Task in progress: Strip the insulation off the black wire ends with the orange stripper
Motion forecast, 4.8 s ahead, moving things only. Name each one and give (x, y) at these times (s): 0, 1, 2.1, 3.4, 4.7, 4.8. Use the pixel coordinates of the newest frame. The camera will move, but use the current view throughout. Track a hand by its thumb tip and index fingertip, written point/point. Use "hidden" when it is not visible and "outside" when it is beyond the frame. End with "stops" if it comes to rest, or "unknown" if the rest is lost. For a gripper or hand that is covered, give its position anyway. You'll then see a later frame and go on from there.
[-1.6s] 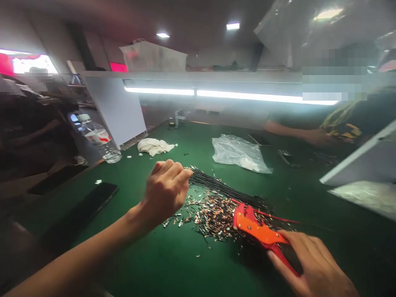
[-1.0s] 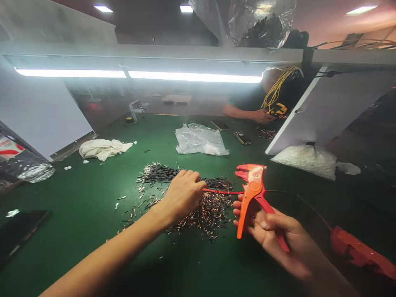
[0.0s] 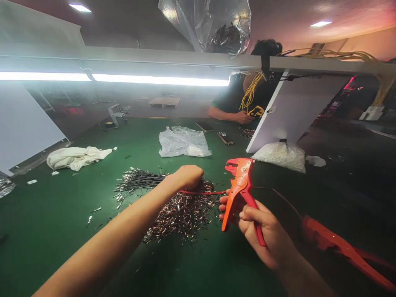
orange and red wire stripper: (239, 186) (234, 189) (236, 209) (214, 230) (204, 246) (206, 247)
single thin black wire: hidden (178, 137) (211, 258) hidden (161, 212) (161, 212)
left hand: (201, 185)/(201, 178) (181, 108)/(178, 106) outside (161, 236)/(157, 229) (152, 219)/(162, 211) (150, 220)/(162, 210)
right hand: (240, 213)/(235, 197) (232, 204)/(225, 198) (251, 244)/(221, 222) (230, 267)/(196, 247) outside/(189, 267) outside/(190, 268)

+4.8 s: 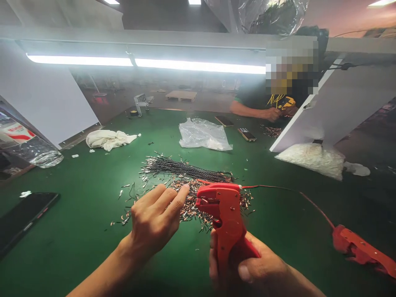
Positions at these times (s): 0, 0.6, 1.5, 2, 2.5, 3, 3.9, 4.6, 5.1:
orange and red wire stripper: (232, 230) (233, 210) (233, 223) (231, 224) (233, 232) (233, 233) (240, 227) (232, 227) (224, 224)
single thin black wire: (189, 192) (196, 206) (183, 228) (183, 231) (184, 231) (184, 231) (172, 233) (148, 234) (155, 231)
left hand: (177, 198)/(190, 190) (187, 209)/(198, 205) (200, 224)/(210, 221) (205, 231)/(213, 235) (205, 231)/(214, 235) (205, 228)/(214, 231) (201, 219)/(208, 210) (209, 233)/(213, 223) (208, 225)/(206, 234)
right hand: (245, 278)/(215, 246) (248, 256)/(219, 228) (261, 257)/(225, 257) (247, 237)/(223, 265) (246, 244)/(232, 281) (242, 247)/(231, 282) (236, 263)/(217, 236) (228, 260)/(216, 249) (220, 241)/(223, 254)

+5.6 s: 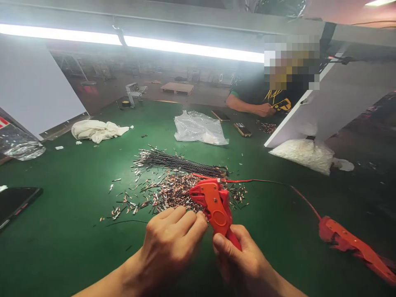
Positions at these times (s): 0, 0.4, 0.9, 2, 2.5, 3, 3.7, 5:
orange and red wire stripper: (220, 219) (234, 201) (243, 198) (239, 213) (237, 220) (236, 222) (233, 214) (229, 219)
single thin black wire: (147, 223) hidden hidden (187, 192) (192, 195) (188, 198) (190, 199) (126, 216)
left hand: (203, 223)/(203, 229) (189, 207)/(197, 204) (189, 208)/(201, 207) (175, 195)/(187, 193) (173, 196)/(189, 195) (171, 198)/(188, 198) (184, 196)/(191, 195) (177, 201)/(185, 198)
right hand: (217, 233)/(220, 251) (231, 222)/(217, 224) (238, 222)/(217, 207) (241, 254)/(214, 233) (240, 260)/(214, 242) (241, 257)/(227, 252) (237, 237)/(225, 236) (237, 248)/(217, 249)

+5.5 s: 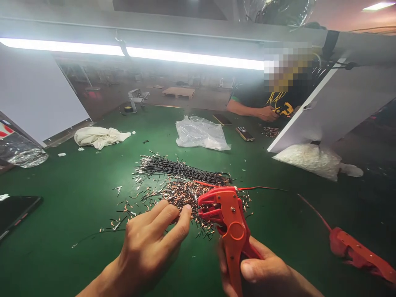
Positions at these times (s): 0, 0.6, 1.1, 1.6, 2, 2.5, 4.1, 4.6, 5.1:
orange and red wire stripper: (236, 233) (239, 234) (238, 230) (245, 205) (249, 206) (236, 213) (217, 200) stops
single thin black wire: (126, 229) (126, 228) (123, 231) (133, 229) (154, 236) (165, 224) hidden hidden hidden
left hand: (178, 220)/(190, 215) (180, 225)/(192, 219) (178, 216)/(191, 213) (183, 220)/(194, 218) (206, 240)/(213, 237) (206, 247)/(214, 236) unknown
right hand: (245, 272)/(223, 268) (246, 267)/(229, 261) (237, 259)/(228, 253) (237, 234)/(228, 222) (230, 233)/(229, 217) (225, 240)/(225, 231) (227, 220)/(221, 203) (226, 221)/(222, 208) (217, 227)/(217, 218)

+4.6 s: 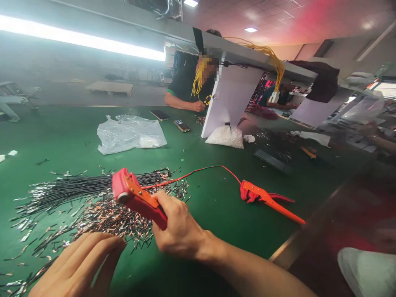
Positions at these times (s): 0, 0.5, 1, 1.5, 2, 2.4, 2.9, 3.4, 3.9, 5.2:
orange and red wire stripper: (144, 204) (143, 205) (157, 204) (148, 222) (156, 211) (155, 215) (149, 231) (148, 234) (150, 235) (156, 213)
single thin black wire: hidden hidden hidden outside outside outside outside outside outside (44, 295)
right hand: (156, 224)/(149, 213) (142, 238)/(140, 228) (149, 245)/(147, 230) (150, 274)/(132, 267) (152, 272)/(132, 243) (164, 279)/(131, 260) (162, 293)/(125, 282) (159, 273)/(137, 290) (151, 246)/(138, 290) (149, 247)/(144, 224)

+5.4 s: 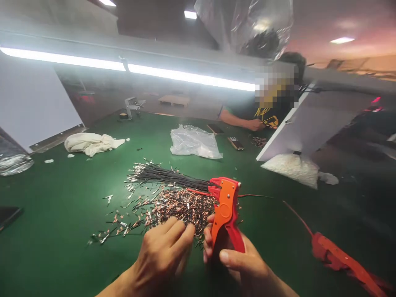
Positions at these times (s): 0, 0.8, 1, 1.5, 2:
orange and red wire stripper: (225, 214) (237, 221) (239, 233) (226, 243) (223, 250)
single thin black wire: (145, 232) (178, 214) (183, 211) (178, 212) (179, 217)
right hand: (227, 258)/(214, 222) (238, 281)/(206, 245) (239, 288)/(201, 232) (236, 296)/(194, 249) (229, 293)/(197, 266)

